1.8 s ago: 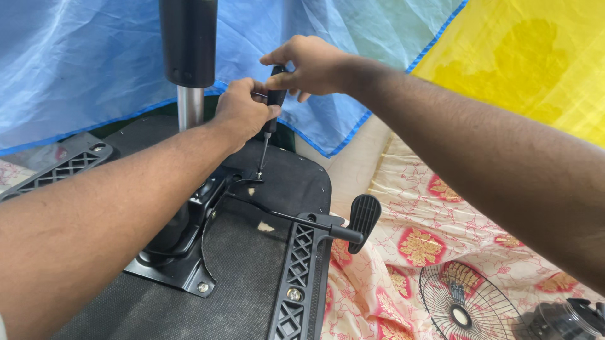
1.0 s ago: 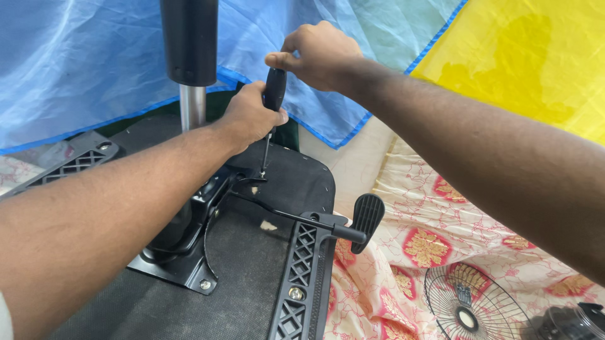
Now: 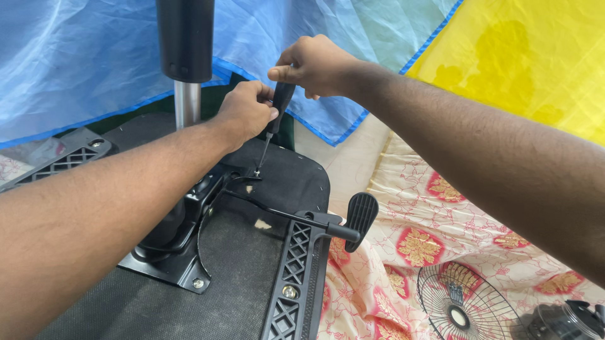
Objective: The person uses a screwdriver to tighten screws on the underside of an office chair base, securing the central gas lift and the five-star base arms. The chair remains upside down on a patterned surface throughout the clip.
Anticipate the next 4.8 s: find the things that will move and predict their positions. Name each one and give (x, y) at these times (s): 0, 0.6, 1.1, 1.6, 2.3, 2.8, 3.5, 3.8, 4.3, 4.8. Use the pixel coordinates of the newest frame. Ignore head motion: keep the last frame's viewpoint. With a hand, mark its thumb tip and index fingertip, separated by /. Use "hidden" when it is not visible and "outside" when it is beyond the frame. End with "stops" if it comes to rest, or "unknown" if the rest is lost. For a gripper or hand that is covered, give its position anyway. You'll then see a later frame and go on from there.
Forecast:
left hand: (275, 111)/(275, 99) (295, 113)/(281, 105) (289, 112)/(278, 99) (291, 107)/(274, 101) (289, 107)/(272, 90) (290, 104)/(274, 92) (287, 105)/(276, 90) (287, 110)/(275, 91) (278, 114)/(275, 95) (275, 114)/(273, 100)
right hand: (275, 76)/(284, 74) (270, 84)/(265, 76) (276, 80)/(273, 72) (271, 74)/(266, 71) (280, 82)/(270, 76) (278, 79)/(271, 74) (284, 78)/(268, 75) (277, 78)/(277, 76) (269, 83)/(266, 67) (272, 81)/(255, 64)

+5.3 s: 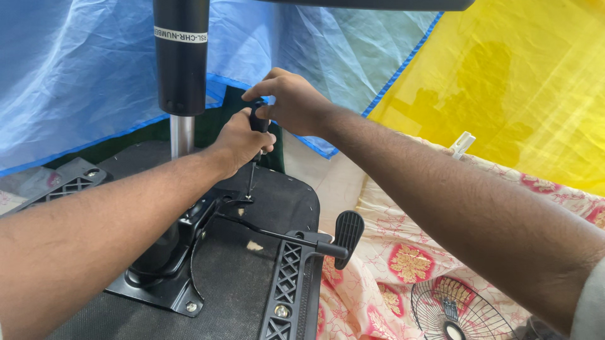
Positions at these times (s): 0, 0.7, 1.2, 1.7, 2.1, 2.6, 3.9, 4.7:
black-handled screwdriver: (256, 145) (262, 148) (262, 148) (259, 150) (261, 150) (259, 148) (260, 151) (270, 150)
left hand: (274, 138)/(268, 127) (278, 136)/(271, 123) (275, 137)/(269, 123) (275, 132)/(268, 122) (267, 125)/(258, 116) (273, 136)/(268, 123) (262, 126)/(271, 133) (286, 137)/(266, 128)
right hand: (257, 114)/(245, 100) (265, 116)/(262, 111) (266, 110)/(263, 105) (264, 115)/(261, 111) (267, 114)/(256, 100) (255, 110)/(281, 114) (269, 113)/(259, 108) (262, 113)/(282, 114)

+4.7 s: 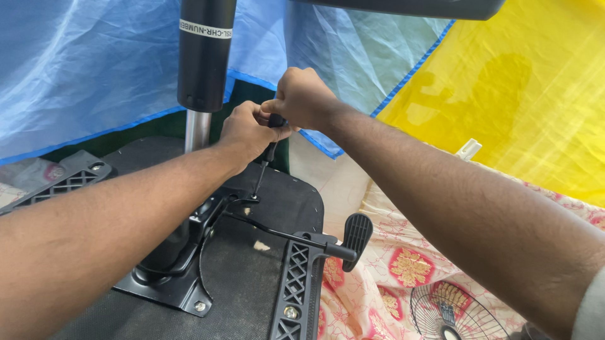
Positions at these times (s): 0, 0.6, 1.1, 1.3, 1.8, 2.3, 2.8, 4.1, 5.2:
black-handled screwdriver: (272, 144) (260, 147) (269, 150) (269, 150) (262, 151) (265, 151) (267, 156) (262, 154) (261, 155)
left hand: (290, 131)/(268, 122) (287, 125)/(259, 107) (287, 130)/(267, 119) (280, 129)/(266, 118) (282, 136)/(263, 123) (286, 137)/(270, 124) (278, 138)/(273, 135) (263, 158)/(253, 136) (275, 153)/(259, 137)
right hand: (265, 107)/(286, 108) (250, 110)/(285, 115) (257, 111)/(284, 117) (262, 113)/(290, 119) (257, 117)/(287, 121) (259, 119)/(284, 123) (272, 123)/(270, 118) (276, 144)/(258, 139) (264, 150)/(262, 140)

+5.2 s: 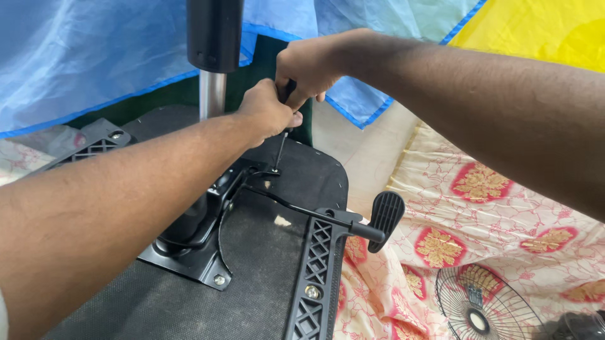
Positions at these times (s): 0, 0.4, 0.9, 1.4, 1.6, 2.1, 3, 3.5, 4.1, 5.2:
black-handled screwdriver: (287, 120) (294, 118) (322, 121) (364, 155) (368, 155) (367, 157) (362, 161) (366, 164) (392, 246) (351, 259)
left hand: (302, 119)/(287, 101) (298, 118)/(302, 104) (336, 128)/(332, 114) (377, 165)/(369, 150) (380, 166)/(372, 151) (378, 167)/(372, 153) (365, 166)/(374, 155) (369, 169)/(377, 158) (397, 253)/(408, 230) (345, 233)/(366, 231)
right hand: (292, 115)/(290, 103) (290, 104)/(302, 103) (332, 117)/(318, 109) (370, 155)/(357, 149) (375, 155)/(359, 147) (375, 156)/(365, 150) (377, 163)/(365, 151) (380, 172)/(370, 160) (418, 266)/(385, 234) (373, 261)/(369, 228)

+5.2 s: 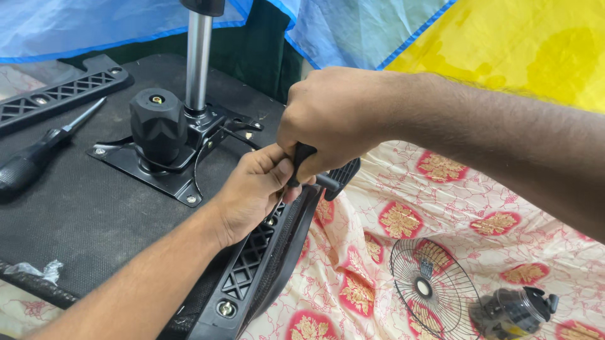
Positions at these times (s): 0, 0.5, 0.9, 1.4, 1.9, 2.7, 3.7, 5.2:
black-handled screwdriver: (294, 177) (302, 176) (308, 164) (304, 165) (303, 174) (293, 154) (295, 307) (247, 292)
left hand: (293, 157)/(311, 161) (308, 177)/(326, 168) (346, 164)/(338, 157) (336, 160)/(323, 150) (327, 159)/(317, 151) (336, 161)/(323, 160) outside/(180, 314) (312, 269)/(282, 257)
right hand: (308, 177)/(311, 154) (296, 155)/(296, 143) (251, 115)/(239, 111) (257, 130)/(244, 126) (280, 145)/(268, 136) (264, 96)/(227, 73) (302, 288)/(318, 262) (159, 292)/(151, 274)

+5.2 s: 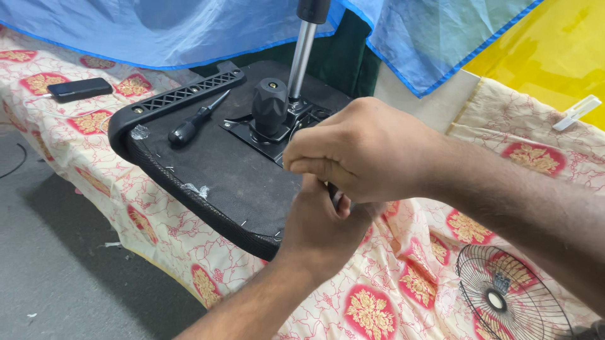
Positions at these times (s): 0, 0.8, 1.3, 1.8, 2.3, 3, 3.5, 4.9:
black-handled screwdriver: (334, 196) (330, 193) (334, 197) (337, 193) (376, 193) (308, 119) (299, 113) (224, 62)
left hand: (375, 197)/(353, 191) (365, 183)/(362, 196) (373, 194)/(364, 208) (378, 205)/(371, 206) (279, 203)/(270, 171) (284, 193)/(275, 164) (286, 190)/(275, 164) (204, 112)/(204, 111)
right hand: (295, 172)/(290, 165) (307, 170)/(288, 157) (326, 174)/(302, 154) (325, 157)/(307, 147) (452, 116)/(426, 139) (340, 47)/(332, 78) (303, 100)/(299, 92) (236, 70)/(220, 60)

